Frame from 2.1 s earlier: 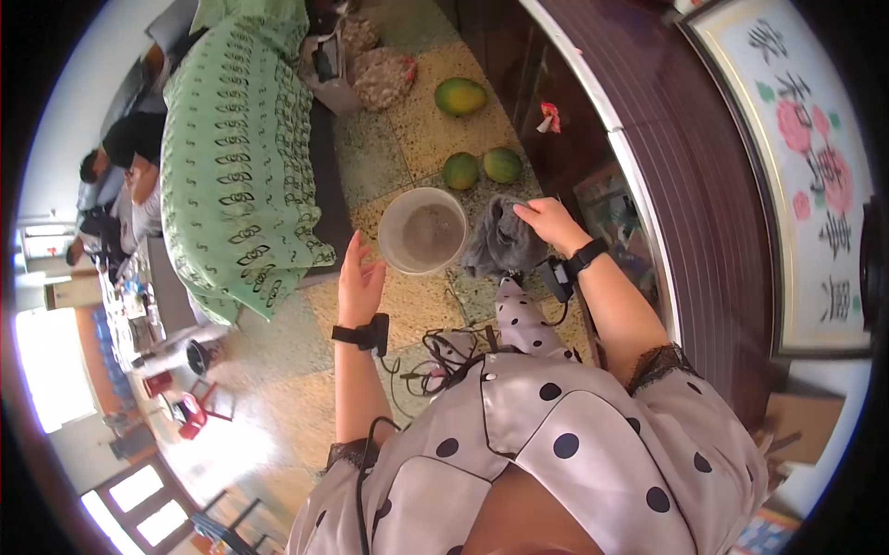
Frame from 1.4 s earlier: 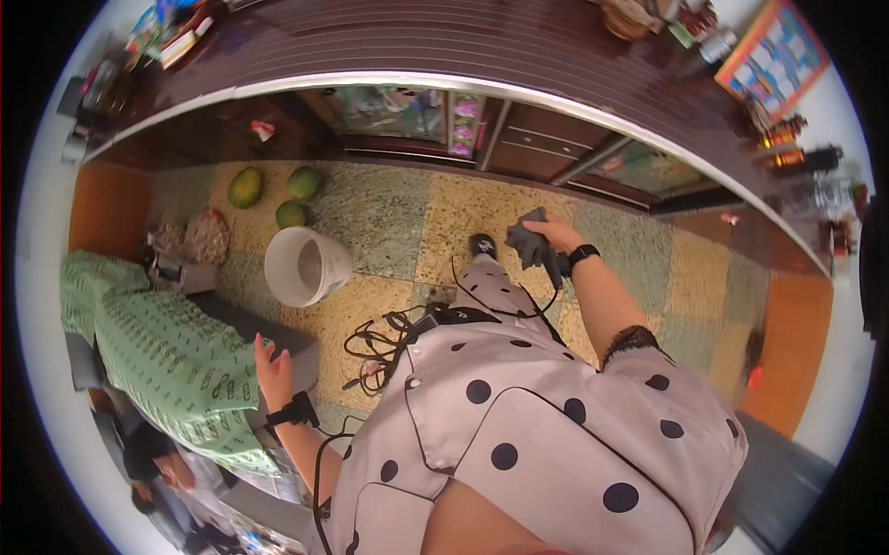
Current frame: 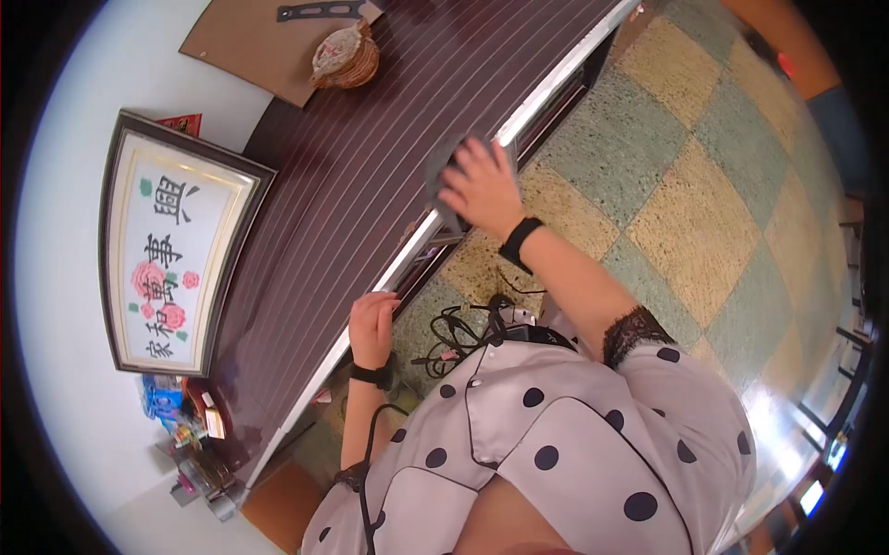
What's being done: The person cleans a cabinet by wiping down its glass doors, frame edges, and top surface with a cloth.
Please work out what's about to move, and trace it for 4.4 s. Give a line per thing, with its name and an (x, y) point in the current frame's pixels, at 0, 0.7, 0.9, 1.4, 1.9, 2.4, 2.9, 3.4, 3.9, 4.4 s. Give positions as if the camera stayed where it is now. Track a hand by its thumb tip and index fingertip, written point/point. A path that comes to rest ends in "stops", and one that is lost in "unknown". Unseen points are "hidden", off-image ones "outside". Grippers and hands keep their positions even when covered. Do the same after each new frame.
gray cleaning cloth: (451, 173) (479, 164) (520, 94) (525, 136) (504, 157) (480, 174) (486, 178) (449, 197) (445, 215) (434, 233)
left hand: (390, 306)/(396, 304) (449, 265)/(447, 252) (457, 234)/(441, 202) (472, 207)/(450, 174) (477, 203)/(447, 174) (482, 213)/(453, 178) (485, 211)/(459, 178) unknown
right hand: (451, 190)/(454, 170) (434, 199)/(429, 168) (503, 127)/(510, 102) (512, 138)/(521, 128) (515, 145)/(511, 149) (442, 174)/(452, 159) (491, 166)/(487, 172) (442, 207)/(444, 203) (444, 207)/(440, 211) (432, 246)/(432, 236)

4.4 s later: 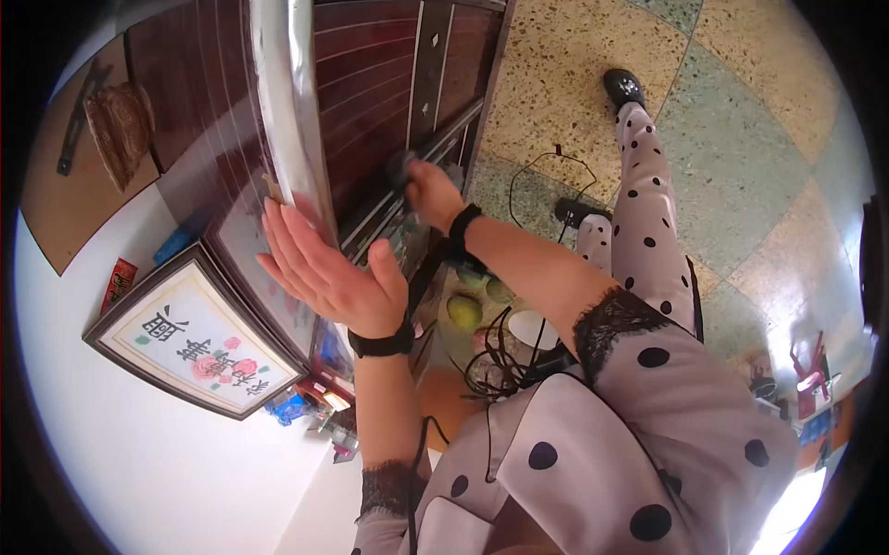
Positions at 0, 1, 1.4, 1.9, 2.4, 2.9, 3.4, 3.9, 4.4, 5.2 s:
gray cleaning cloth: (404, 171) (408, 67) outside (548, 67) (609, 52) (509, 7) (504, 79) (506, 59) (459, 60) (420, 111)
right hand: (408, 192)/(403, 176) (385, 76)/(396, 73) (327, 32)/(337, 5) (536, 42)/(547, 40) (597, 46)/(607, 32) (513, 27)/(500, 20) (495, 93)/(487, 83) (497, 54)/(497, 50) (453, 38)/(453, 36) (445, 127)/(434, 135)

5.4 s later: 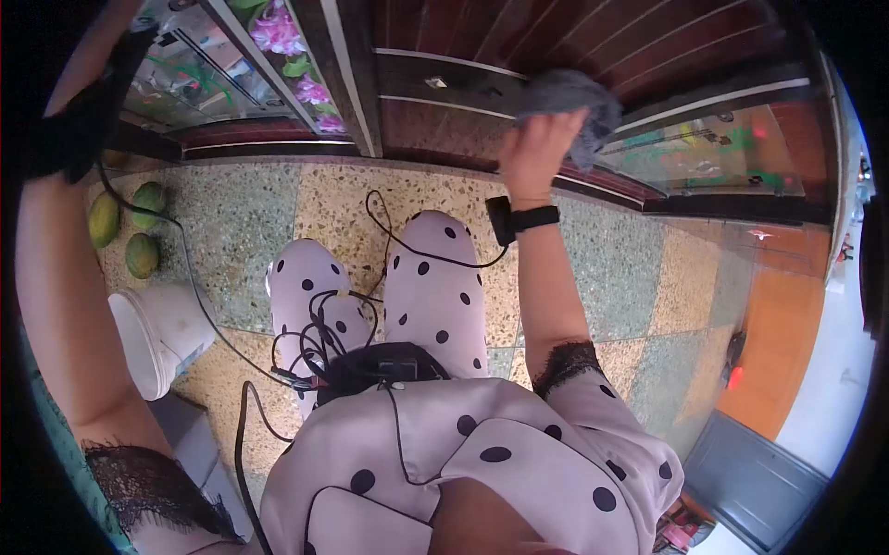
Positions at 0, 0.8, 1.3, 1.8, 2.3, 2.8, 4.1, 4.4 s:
gray cleaning cloth: (569, 108) (710, 115) (556, 180) (794, 146) (785, 141) (797, 171) (795, 131) (691, 136)
right hand: (510, 127)/(521, 109) (668, 88)/(720, 105) (555, 171)/(562, 171) (791, 118)/(796, 117) (761, 132)/(792, 128) (815, 192)/(814, 195) (766, 134)/(779, 131) (680, 137)/(688, 148)

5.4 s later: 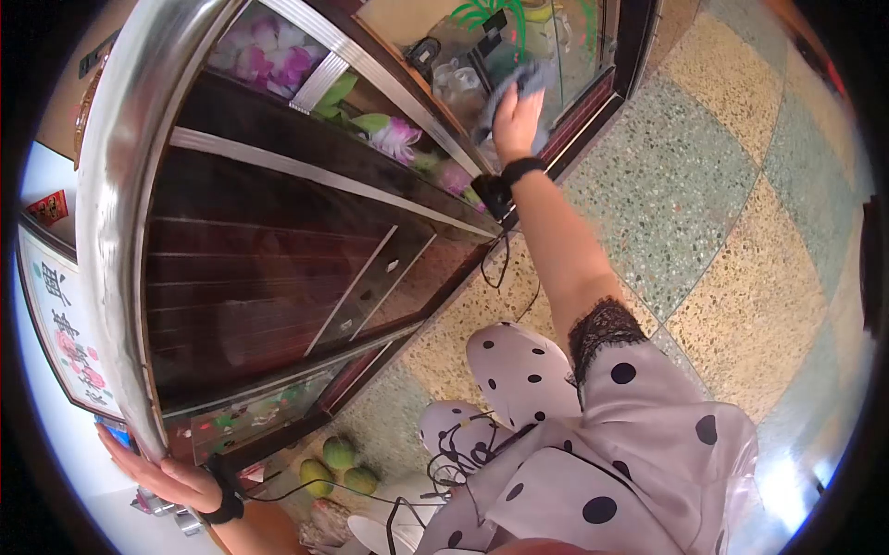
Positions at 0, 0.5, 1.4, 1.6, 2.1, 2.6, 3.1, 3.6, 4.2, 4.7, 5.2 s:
gray cleaning cloth: (520, 97) (469, 98) (566, 121) (548, 140) (522, 202) (486, 192) (485, 198) (499, 212) (571, 140) (542, 236) (659, 221)
right hand: (505, 87)/(521, 76) (446, 128)/(471, 98) (554, 128)/(564, 126) (536, 149)/(547, 148) (523, 200)/(522, 196) (487, 203)/(488, 196) (490, 212)/(482, 197) (510, 213)/(503, 207) (569, 154)/(567, 145) (550, 235)/(550, 225) (676, 208)/(676, 203)

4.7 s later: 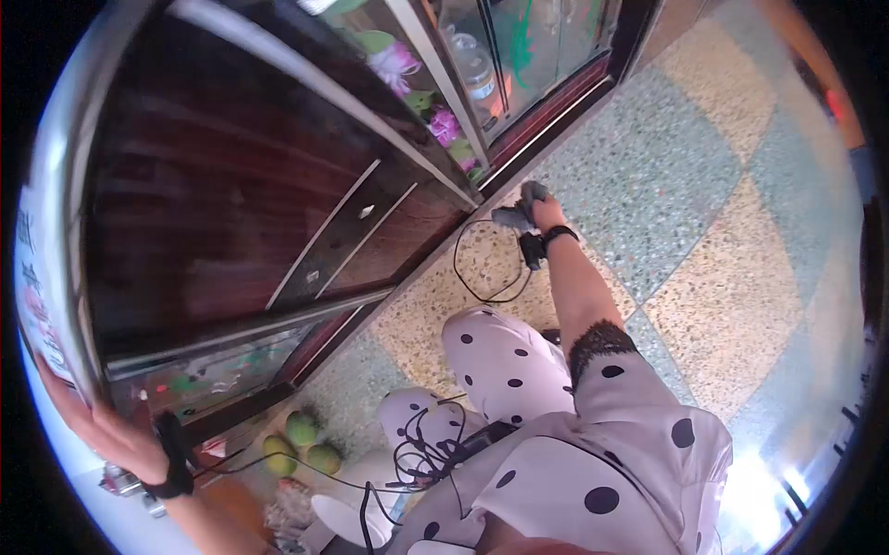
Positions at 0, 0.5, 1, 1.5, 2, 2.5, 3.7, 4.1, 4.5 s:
gray cleaning cloth: (525, 203) (650, 193) outside outside (622, 1) outside outside outside outside
left hand: (89, 406)/(41, 350) (96, 363)/(56, 344) unknown
right hand: (534, 202)/(534, 192) (670, 180)/(669, 177) (638, 6)/outside outside outside outside outside outside unknown

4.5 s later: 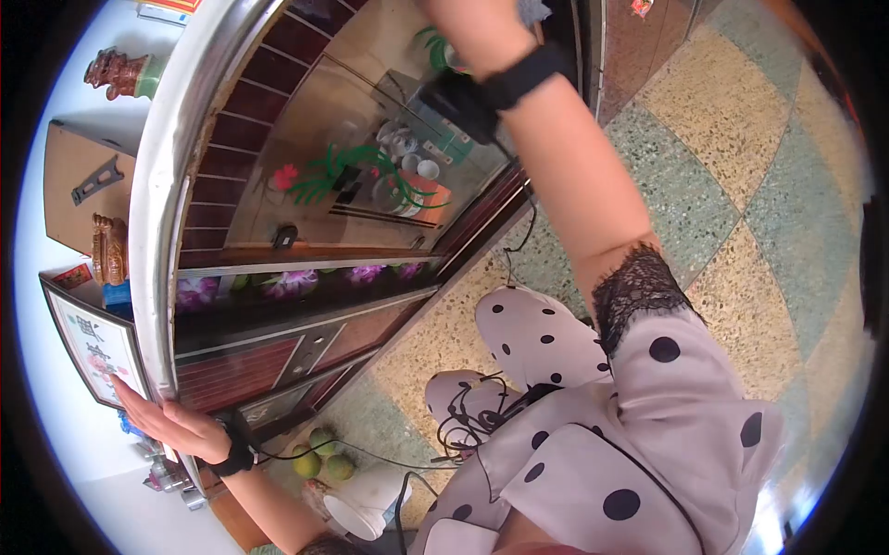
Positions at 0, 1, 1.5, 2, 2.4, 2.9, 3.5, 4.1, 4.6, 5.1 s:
gray cleaning cloth: (528, 11) (458, 42) (432, 57) (545, 79) (538, 137) (505, 177) (480, 222) (563, 131) (561, 143) (566, 147)
left hand: (163, 405)/(115, 377) (163, 412)/(113, 381) (166, 408)/(118, 379) (162, 395)/(127, 370) (167, 390)/(136, 391) (148, 416)/(137, 388) (169, 400)/(123, 372) (150, 406)/(149, 375) (157, 382)/(160, 356) (159, 382)/(165, 357)
right hand: outside outside (424, 107)/(420, 84) (524, 105)/(530, 94) (527, 156)/(539, 140) (489, 194)/(501, 181) (480, 235)/(477, 229) (561, 147)/(564, 135) (559, 155)/(562, 153) (563, 158)/(568, 152)

